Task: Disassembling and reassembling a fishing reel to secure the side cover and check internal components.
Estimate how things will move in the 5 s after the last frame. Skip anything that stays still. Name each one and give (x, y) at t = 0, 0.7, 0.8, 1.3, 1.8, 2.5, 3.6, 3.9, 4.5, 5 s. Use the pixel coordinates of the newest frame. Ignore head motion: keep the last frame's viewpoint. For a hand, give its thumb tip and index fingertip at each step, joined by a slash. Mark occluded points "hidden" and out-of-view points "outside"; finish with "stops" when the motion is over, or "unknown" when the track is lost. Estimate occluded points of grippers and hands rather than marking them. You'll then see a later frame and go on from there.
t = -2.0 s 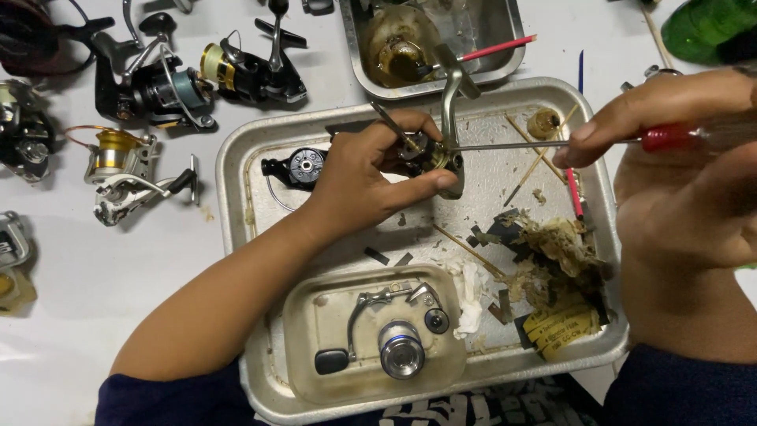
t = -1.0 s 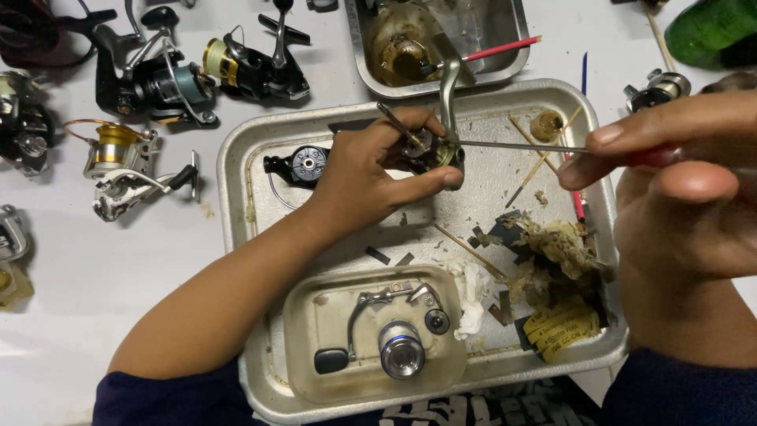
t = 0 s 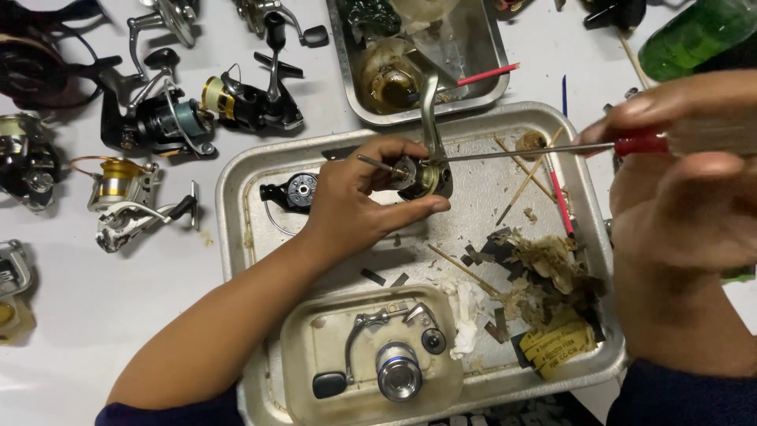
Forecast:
olive metallic fishing reel body: (429, 175) (422, 154) (421, 152) (406, 140) (407, 137) (401, 135) (407, 142) (405, 139) stops
screwdriver with red and clear handle: (625, 144) (617, 116) (611, 112) (585, 119) (596, 116) (585, 114) (592, 113) (585, 110) (578, 121) (575, 111)
left hand: (438, 204)/(424, 152) (432, 188)/(410, 114) (431, 185)/(409, 113) (422, 170)/(395, 101) (421, 165)/(396, 101) (418, 161)/(395, 101) (422, 169)/(402, 109) (421, 165)/(399, 107) (419, 162)/(396, 103) (417, 162)/(394, 103)
right hand: (718, 157)/(654, 103) (711, 107)/(693, 88) (722, 115)/(703, 68) (676, 127)/(674, 91) (664, 113)/(674, 94) (681, 120)/(667, 86) (707, 136)/(692, 52) (676, 120)/(673, 94) (659, 125)/(662, 111) (661, 126)/(674, 70)

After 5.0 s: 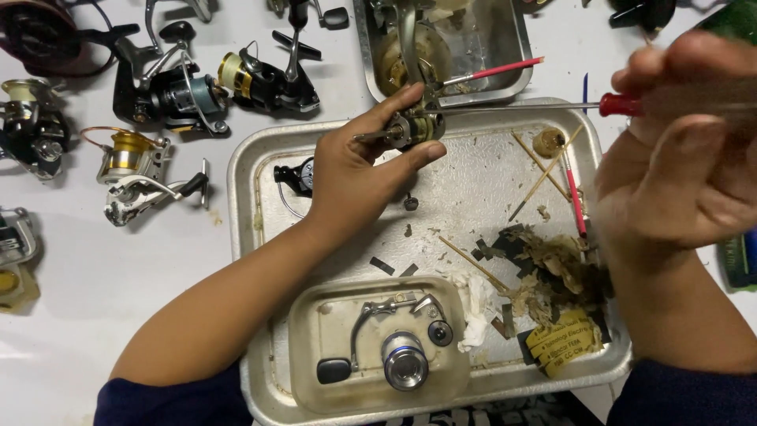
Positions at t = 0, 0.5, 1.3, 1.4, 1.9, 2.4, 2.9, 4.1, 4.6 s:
olive metallic fishing reel body: (423, 123) (421, 121) (417, 116) (415, 116) (416, 115) (415, 118) (413, 110) (416, 104) (418, 111)
screwdriver with red and clear handle: (608, 105) (606, 105) (600, 118) (601, 121) (595, 112) (604, 129) (613, 112) (634, 88) (647, 93)
left hand: (438, 152)/(418, 89) (436, 150)/(415, 88) (432, 144)/(413, 84) (433, 145)/(411, 84) (431, 142)/(410, 81) (432, 148)/(411, 86) (432, 143)/(400, 75) (425, 146)/(389, 65) (425, 155)/(392, 70)
right hand: (699, 124)/(719, 66) (691, 118)/(672, 76) (666, 128)/(716, 94) (669, 132)/(718, 101) (666, 126)/(751, 62) (669, 146)/(708, 107) (705, 127)/(741, 76) (716, 100)/outside (720, 105)/outside

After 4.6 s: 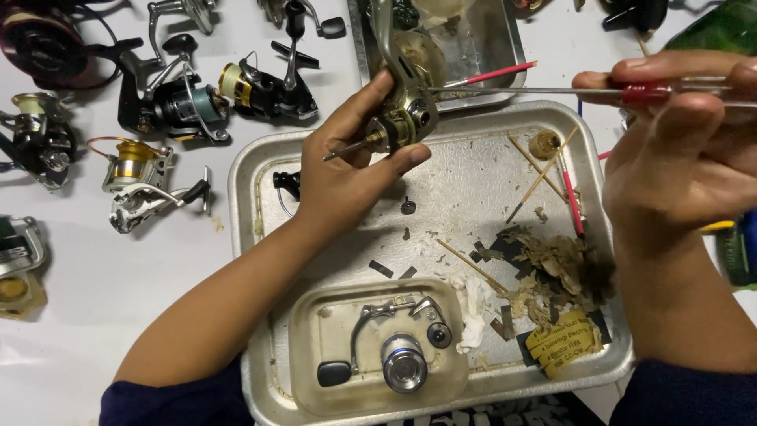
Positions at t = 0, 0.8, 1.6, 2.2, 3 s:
olive metallic fishing reel body: (412, 115) (389, 94) (405, 108) (406, 109) (398, 112)
screwdriver with red and clear handle: (632, 93) (656, 100) (627, 107) (613, 113) (678, 134)
left hand: (419, 158)/(386, 76) (391, 126)/(364, 61) (405, 139)/(378, 69) (405, 137)/(384, 71) (391, 135)/(380, 78)
right hand: (702, 104)/(741, 57) (755, 104)/(682, 73) (727, 111)/(737, 44) (675, 112)/(706, 67) (686, 92)/(620, 109)

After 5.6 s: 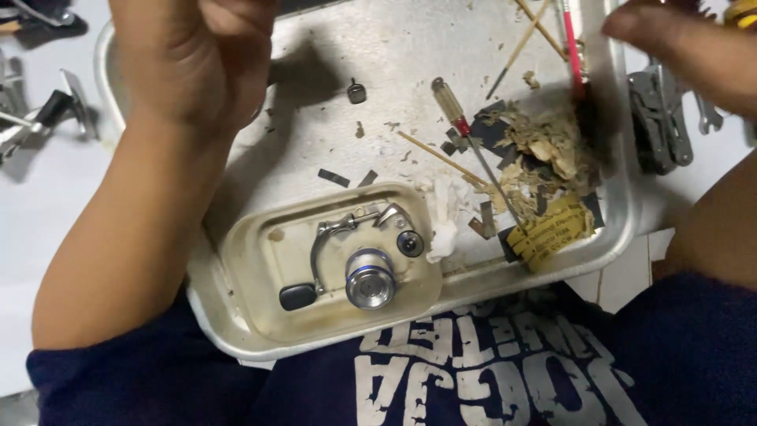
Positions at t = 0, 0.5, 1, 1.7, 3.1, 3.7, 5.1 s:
small dark chrome reel cover: (390, 214) (390, 214) (379, 218) outside outside outside outside
right hand: (616, 20)/(601, 15) (393, 225)/(398, 200) (390, 211)/(398, 205) outside outside outside (409, 236)/(431, 221)

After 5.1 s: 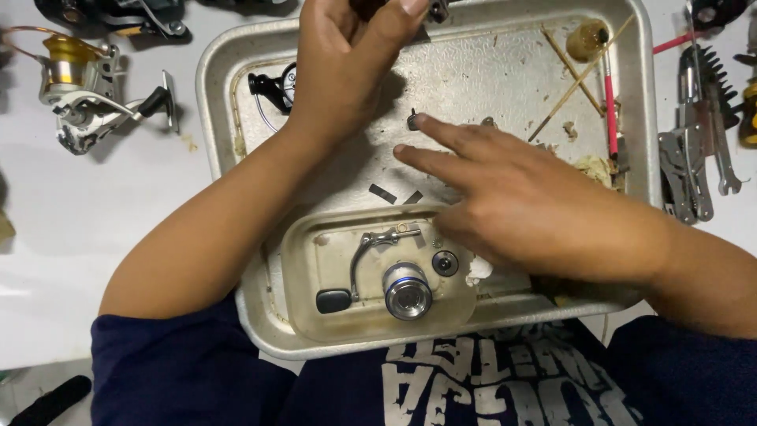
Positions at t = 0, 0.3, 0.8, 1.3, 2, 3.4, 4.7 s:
olive metallic fishing reel body: (420, 6) (418, 7) outside outside outside outside outside
screwdriver with red and clear handle: (488, 123) (488, 123) (488, 123) (488, 123) (488, 123) (509, 166) outside
small dark chrome reel cover: (439, 11) (438, 11) (444, 10) (471, 31) (479, 27) (442, 16) outside
tiny screw: hidden hidden hidden (479, 65) (489, 55) hidden (454, 10)
left hand: outside (418, 1)/(410, 1) (434, 11)/outside (472, 48)/outside (484, 55)/outside (449, 35)/outside (438, 9)/outside
right hand: (449, 252)/(470, 241) (438, 236)/(448, 235) (440, 206)/(439, 195) (480, 53)/(494, 61) (480, 55)/(501, 44) (487, 155)/(490, 117) outside

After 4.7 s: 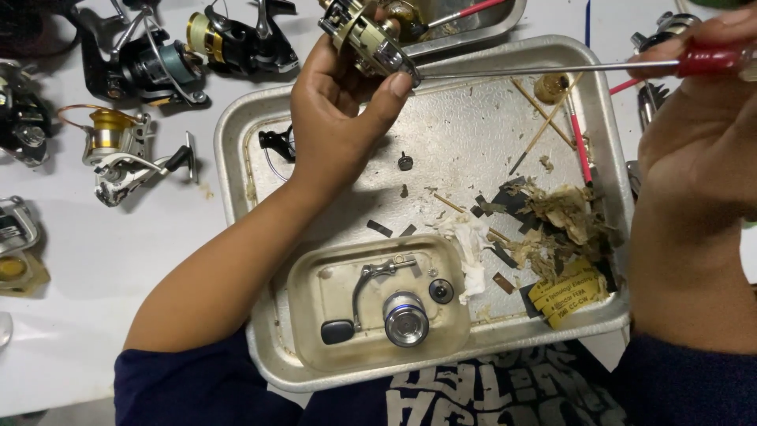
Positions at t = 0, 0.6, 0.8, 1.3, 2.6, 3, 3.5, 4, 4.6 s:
screwdriver with red and clear handle: (688, 63) (679, 70) (673, 86) (665, 116) (651, 113) (658, 98) (654, 104) (669, 119) (658, 104)
tiny screw: (420, 77) (419, 75) (424, 72) (432, 73) (432, 72) (429, 66) (428, 66) (435, 74) (428, 62)
left hand: (406, 78)/(380, 27) (405, 78)/(379, 22) (409, 79)/(381, 41) (417, 80)/(380, 64) (416, 76)/(379, 32) (414, 72)/(362, 2) (414, 74)/(361, 2) (421, 80)/(368, 1) (412, 72)/(358, 1)
right hand: outside/(718, 37) outside/(719, 43) outside/(718, 56) (747, 163)/(733, 92) (722, 158)/(726, 100) (728, 131)/(751, 89) (716, 143)/(755, 94) (701, 151)/(753, 133) (717, 153)/(749, 89)

